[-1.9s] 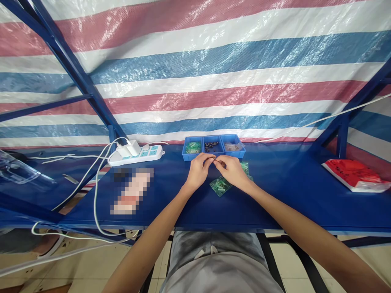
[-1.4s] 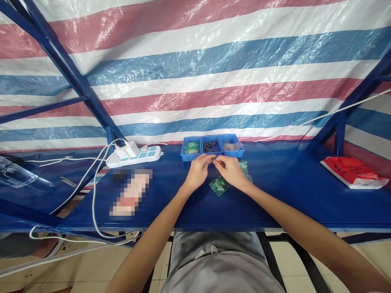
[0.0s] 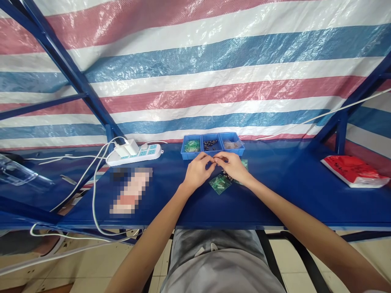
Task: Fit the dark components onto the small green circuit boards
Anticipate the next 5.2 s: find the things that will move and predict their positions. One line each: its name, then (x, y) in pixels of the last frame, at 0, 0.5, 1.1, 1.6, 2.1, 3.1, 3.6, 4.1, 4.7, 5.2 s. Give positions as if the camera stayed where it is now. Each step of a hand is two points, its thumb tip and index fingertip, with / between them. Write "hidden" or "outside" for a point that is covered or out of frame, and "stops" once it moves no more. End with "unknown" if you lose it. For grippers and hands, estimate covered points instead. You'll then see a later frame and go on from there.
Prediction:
small green circuit board: (220, 184) (220, 184) (221, 184) (217, 172) (211, 160) (210, 165) (212, 164) (213, 163) (211, 156) (210, 154)
tiny dark component: (214, 159) (214, 141) hidden hidden hidden hidden hidden hidden hidden hidden
left hand: (215, 163)/(215, 163) (210, 162)/(212, 161) (223, 183)/(212, 179) (216, 178)/(214, 171) (212, 162)/(210, 162) (206, 159)/(207, 165) (209, 159)/(211, 162) (215, 163)/(213, 153) (207, 158)/(210, 155) (213, 163)/(208, 149)
right hand: (216, 159)/(212, 162) (217, 143)/(213, 142) (223, 166)/(219, 167) (221, 166)/(217, 169) (214, 155)/(214, 157) (211, 160)/(212, 163) (213, 158)/(212, 161) (216, 157)/(216, 160) (219, 159)/(212, 157) (216, 154)/(220, 162)

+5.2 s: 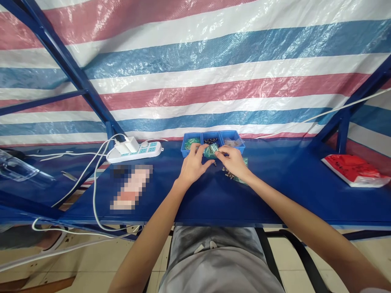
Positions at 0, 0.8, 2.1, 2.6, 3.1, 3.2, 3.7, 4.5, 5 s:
small green circuit board: (210, 151) (211, 151) (194, 140) stops
tiny dark component: (212, 168) (212, 168) hidden (213, 158) stops
left hand: (213, 161)/(208, 147) (208, 158)/(210, 144) (197, 146)/(200, 144) (209, 165)/(210, 164) (212, 162)/(211, 162) (212, 161)/(211, 161) (211, 159)/(210, 161) (212, 159)/(212, 160) (209, 157)/(213, 156)
right hand: (216, 151)/(220, 160) (218, 153)/(214, 150) (213, 168)/(210, 173) (217, 159)/(211, 160) (216, 158)/(211, 159) (216, 159)/(211, 158) (214, 158)/(211, 159) (215, 159)/(210, 159) (213, 159)/(213, 163)

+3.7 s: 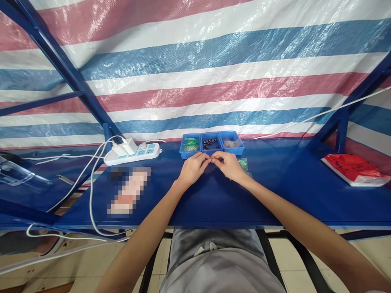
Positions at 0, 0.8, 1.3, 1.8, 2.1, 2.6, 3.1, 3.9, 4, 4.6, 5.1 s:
left hand: (210, 160)/(210, 162) (211, 160)/(211, 162) (208, 158)/(212, 157) (211, 159)/(211, 156) (208, 158)/(211, 158) (208, 158)/(209, 164) (211, 163)/(209, 166) (212, 165)/(207, 171) (212, 164)/(207, 170) (210, 158)/(210, 160) (210, 159)/(209, 157)

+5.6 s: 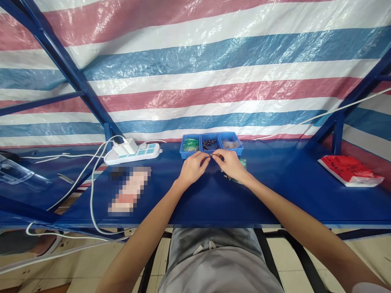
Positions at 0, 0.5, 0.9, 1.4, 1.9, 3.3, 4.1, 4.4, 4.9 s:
left hand: (209, 159)/(210, 158) (208, 162)/(209, 162) (207, 162)/(208, 163) (211, 166)/(211, 165) (212, 164)/(211, 166) (210, 163)/(211, 162) (211, 162)/(213, 159) (211, 160)/(213, 158) (209, 158)/(212, 157)
right hand: (214, 156)/(212, 158) (221, 152)/(216, 153) (220, 171)/(223, 172) (218, 163)/(216, 165) (216, 162)/(212, 163) (215, 159)/(213, 160) stops

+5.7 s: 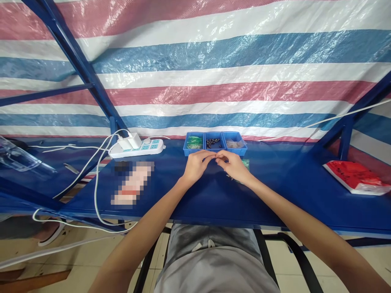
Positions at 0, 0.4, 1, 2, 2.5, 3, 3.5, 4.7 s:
small green circuit board: (246, 164) (246, 164) (246, 164) (246, 164) (246, 164) (246, 164) (246, 164) (222, 154)
tiny dark component: (216, 155) (214, 154) (215, 157) (216, 155) (218, 156) (220, 149) hidden hidden
right hand: (217, 160)/(215, 160) (215, 164)/(211, 158) (215, 161)/(214, 160) (216, 157)/(218, 161) (218, 155)/(217, 156) (218, 144)/(220, 146) (232, 153)/(231, 153) (222, 152)/(222, 145)

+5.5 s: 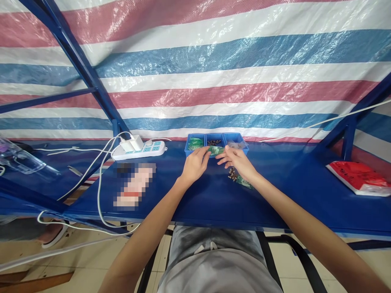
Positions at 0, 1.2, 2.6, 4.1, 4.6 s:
small green circuit board: (215, 151) (213, 155) (197, 143) stops
small green circuit board: (244, 181) (244, 181) (244, 181) (243, 177) (235, 174)
left hand: (209, 153)/(211, 148) (214, 162)/(212, 150) (192, 145)/(189, 138) (234, 183)/(234, 169) (227, 177)/(229, 171)
right hand: (224, 147)/(219, 155) (220, 154)/(218, 156) (223, 152)/(221, 146) (238, 180)/(239, 174) (231, 175)/(229, 170)

